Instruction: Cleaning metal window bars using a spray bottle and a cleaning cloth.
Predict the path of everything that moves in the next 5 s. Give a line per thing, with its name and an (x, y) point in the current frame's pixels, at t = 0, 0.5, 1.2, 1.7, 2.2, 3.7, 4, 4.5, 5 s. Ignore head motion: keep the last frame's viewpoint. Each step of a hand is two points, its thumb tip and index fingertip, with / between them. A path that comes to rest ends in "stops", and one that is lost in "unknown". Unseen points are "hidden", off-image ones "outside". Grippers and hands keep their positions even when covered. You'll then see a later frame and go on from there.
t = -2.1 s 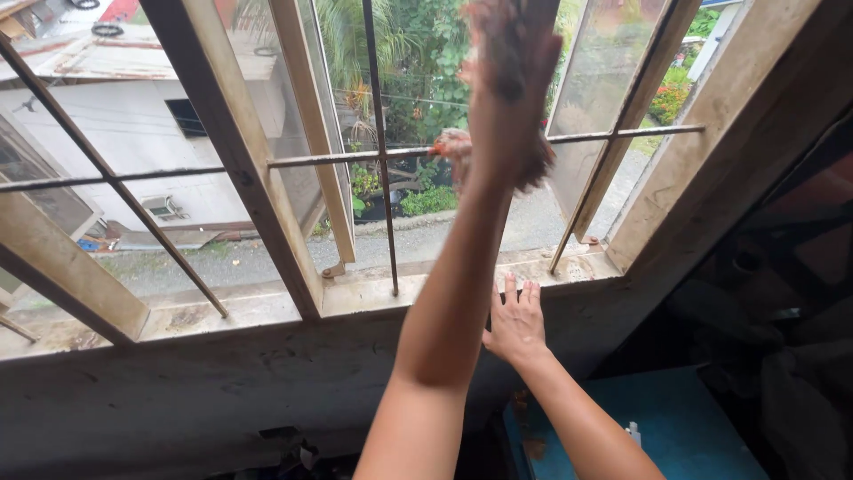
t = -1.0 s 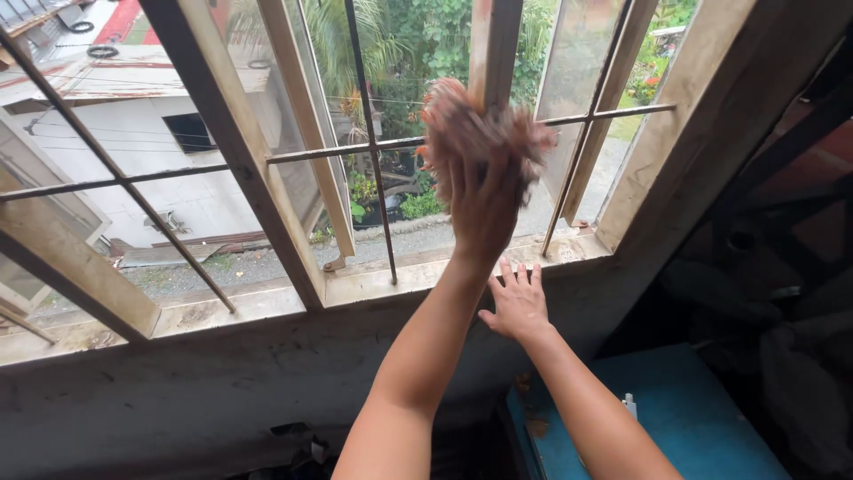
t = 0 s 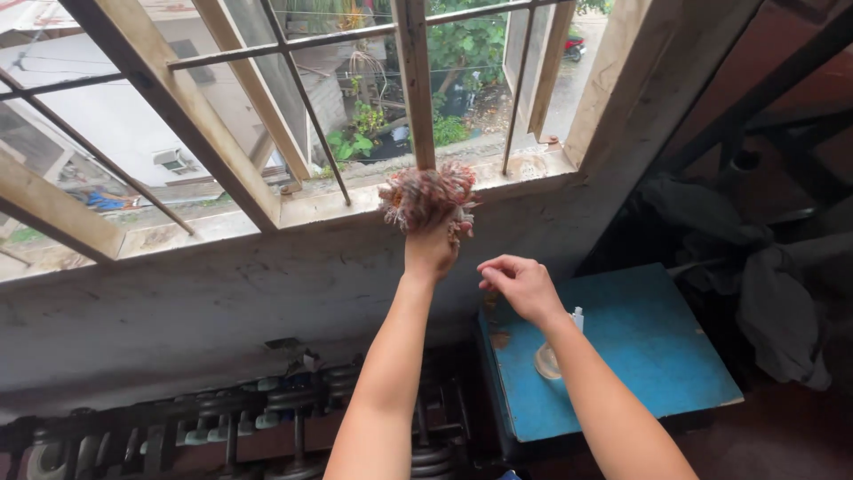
orange and gray fringed cleaning cloth: (428, 199) (469, 268) (435, 156) (430, 167) (427, 155) outside outside outside outside
left hand: (463, 233)/(462, 206) (421, 209)/(432, 207) (387, 173)/(385, 186) (394, 167)/(394, 185) (390, 165)/(389, 181) (385, 168)/(386, 182) (383, 166)/(385, 179) (385, 165)/(386, 179) (394, 165)/(394, 182)
right hand: (484, 273)/(478, 269) (498, 242)/(465, 255) (447, 151)/(449, 133) (435, 188)/(425, 164) (422, 175)/(420, 161) outside outside outside outside

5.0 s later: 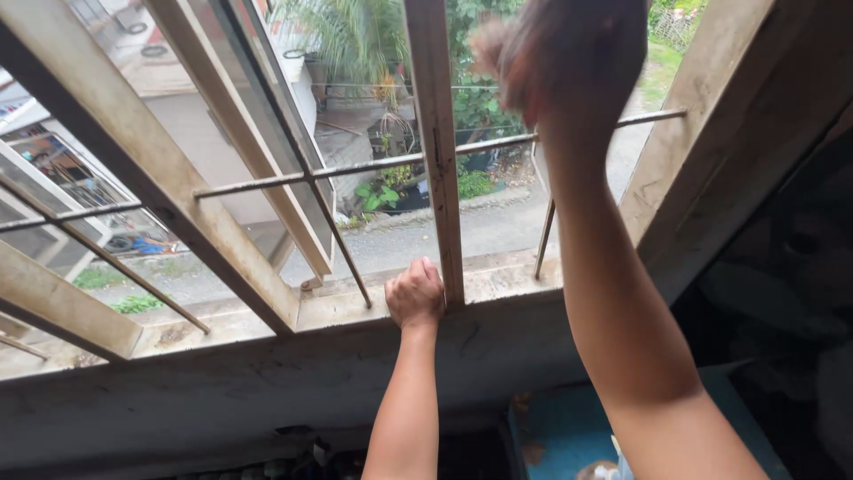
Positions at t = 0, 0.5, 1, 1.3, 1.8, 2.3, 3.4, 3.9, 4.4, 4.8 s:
orange and gray fringed cleaning cloth: (560, 56) (523, 239) (522, 290) (521, 278) (525, 288) (548, 290) (532, 283) (534, 314) (500, 301) (478, 353)
left hand: (425, 261)/(425, 276) (431, 268)/(429, 282) (435, 269)/(435, 282) (437, 270)/(436, 284) (441, 274)/(438, 288) (443, 275)/(439, 289) (446, 278)/(441, 288) (453, 273)/(447, 285) (454, 271)/(449, 285) (395, 310)/(400, 304)
right hand: outside/(539, 73) (499, 270)/(501, 245) (511, 329)/(489, 287) (492, 294)/(486, 281) (490, 294)/(488, 285) (539, 315)/(532, 295) (504, 304)/(497, 279) (520, 318)/(507, 317) (504, 320)/(510, 324) (492, 349)/(492, 329)

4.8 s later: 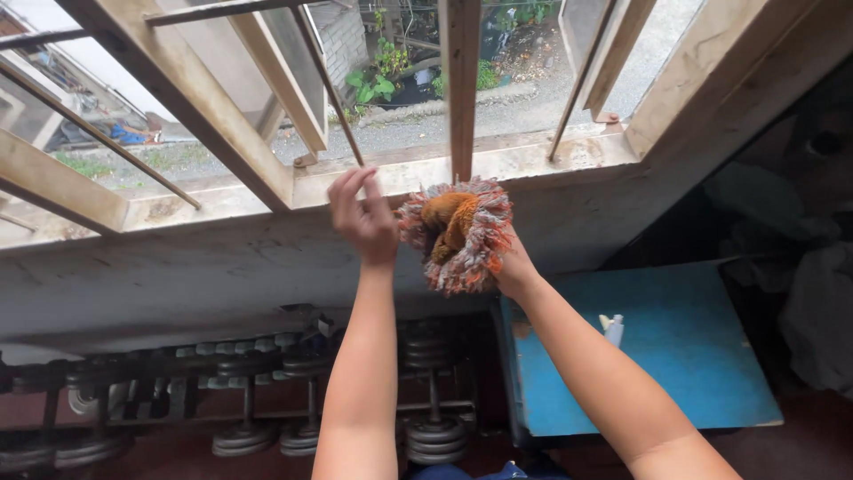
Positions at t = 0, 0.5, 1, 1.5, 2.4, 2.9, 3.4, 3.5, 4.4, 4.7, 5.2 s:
orange and gray fringed cleaning cloth: (457, 233) (307, 197) (326, 174) (315, 172) (298, 179) (322, 160) (313, 148) (305, 149) outside outside (324, 151)
left hand: (369, 178)/(374, 170) (209, 172)/(221, 168) (208, 184)/(220, 181) (213, 180)/(228, 181) (211, 177)/(228, 184) (218, 175)/(234, 186) (198, 181)/(221, 190) (194, 187)/(220, 192) (185, 188)/(213, 194) (190, 187)/(218, 196) (229, 176)/(246, 182)
right hand: (472, 229)/(474, 210) (285, 243)/(295, 200) (284, 175)/(299, 185) (288, 186)/(289, 175) (287, 199)/(294, 197) (301, 175)/(312, 138) (315, 160)/(308, 154) (309, 164)/(292, 156) outside outside/(229, 4) (324, 128)/(321, 145)

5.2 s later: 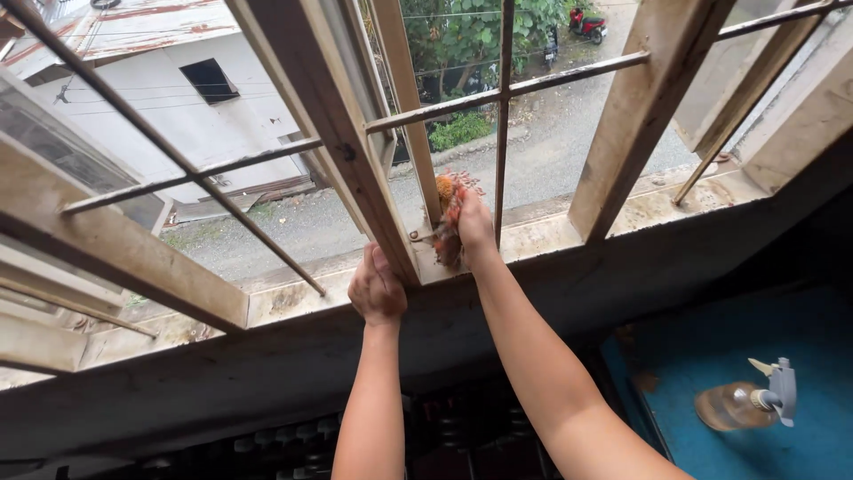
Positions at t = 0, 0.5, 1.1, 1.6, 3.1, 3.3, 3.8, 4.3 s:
orange and gray fringed cleaning cloth: (450, 213) (482, 229) (573, 280) (532, 234) (540, 124) (548, 132) (578, 150) (514, 252)
left hand: (377, 252)/(384, 255) (387, 244)/(393, 248) (382, 249)/(390, 254) (380, 248)/(386, 250) (382, 244)/(388, 245) (382, 245)/(388, 244) (394, 281)/(411, 281) (429, 286)/(447, 283)
right hand: (455, 191)/(441, 208) (510, 223)/(494, 235) (593, 277)/(579, 281) (515, 242)/(503, 233) (520, 122)/(521, 90) (534, 125)/(535, 84) (579, 146)/(595, 87) (537, 230)/(551, 200)

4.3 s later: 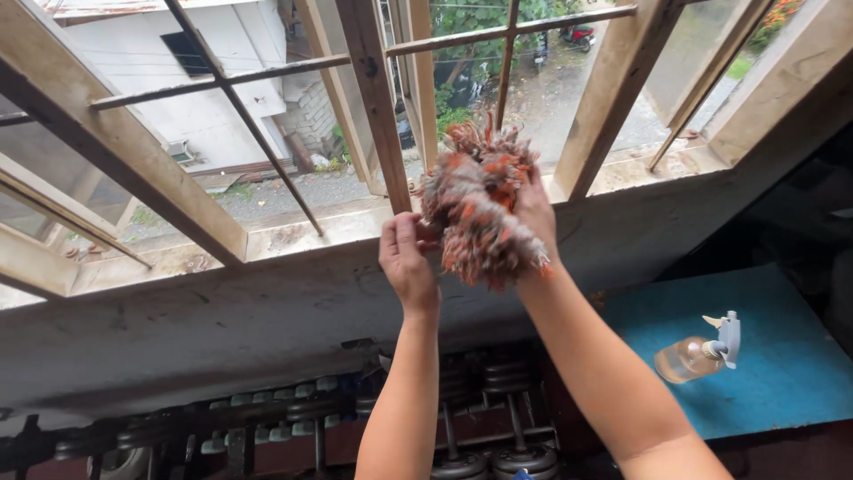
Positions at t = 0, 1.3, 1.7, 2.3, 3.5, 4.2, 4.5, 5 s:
orange and gray fringed cleaning cloth: (482, 203) (565, 265) (543, 211) (565, 125) (571, 116) (557, 123) (544, 150) (529, 197)
left hand: (403, 219)/(419, 218) (451, 190)/(434, 183) (455, 194)/(437, 183) (521, 174)/(511, 155) (497, 152)/(484, 146) (493, 149)/(477, 157) (480, 147)/(476, 150) (482, 194)/(479, 175)
right hand: (504, 182)/(517, 156) (620, 222)/(563, 222) (508, 261)/(539, 214) (565, 105)/(542, 121) (558, 80)/(534, 101) (553, 126)/(552, 124) (561, 154)/(564, 145) (584, 142)/(547, 139)

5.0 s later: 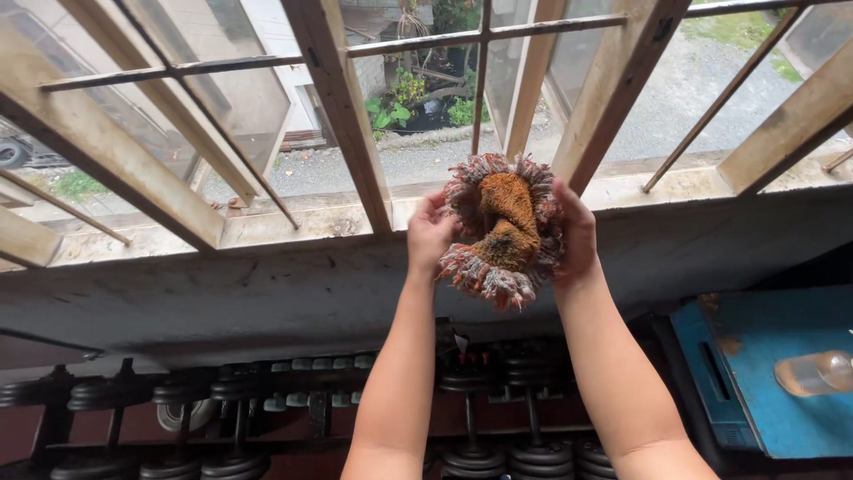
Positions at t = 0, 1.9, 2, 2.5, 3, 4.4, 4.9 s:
orange and gray fringed cleaning cloth: (500, 229) (506, 82) (503, 97) (513, 43) (519, 110) (476, 148) (465, 222)
left hand: (456, 215)/(455, 193) (531, 132)/(544, 133) (525, 152)/(541, 151) (526, 79)/(528, 53) (522, 68)/(528, 49) (418, 131)/(452, 131) (477, 229)/(457, 243)
right hand: (556, 182)/(518, 170) (533, 150)/(547, 127) (531, 147)/(548, 124) (512, 163)/(550, 136) (538, 151)/(561, 134) (554, 169)/(560, 138) (552, 179)/(530, 169)

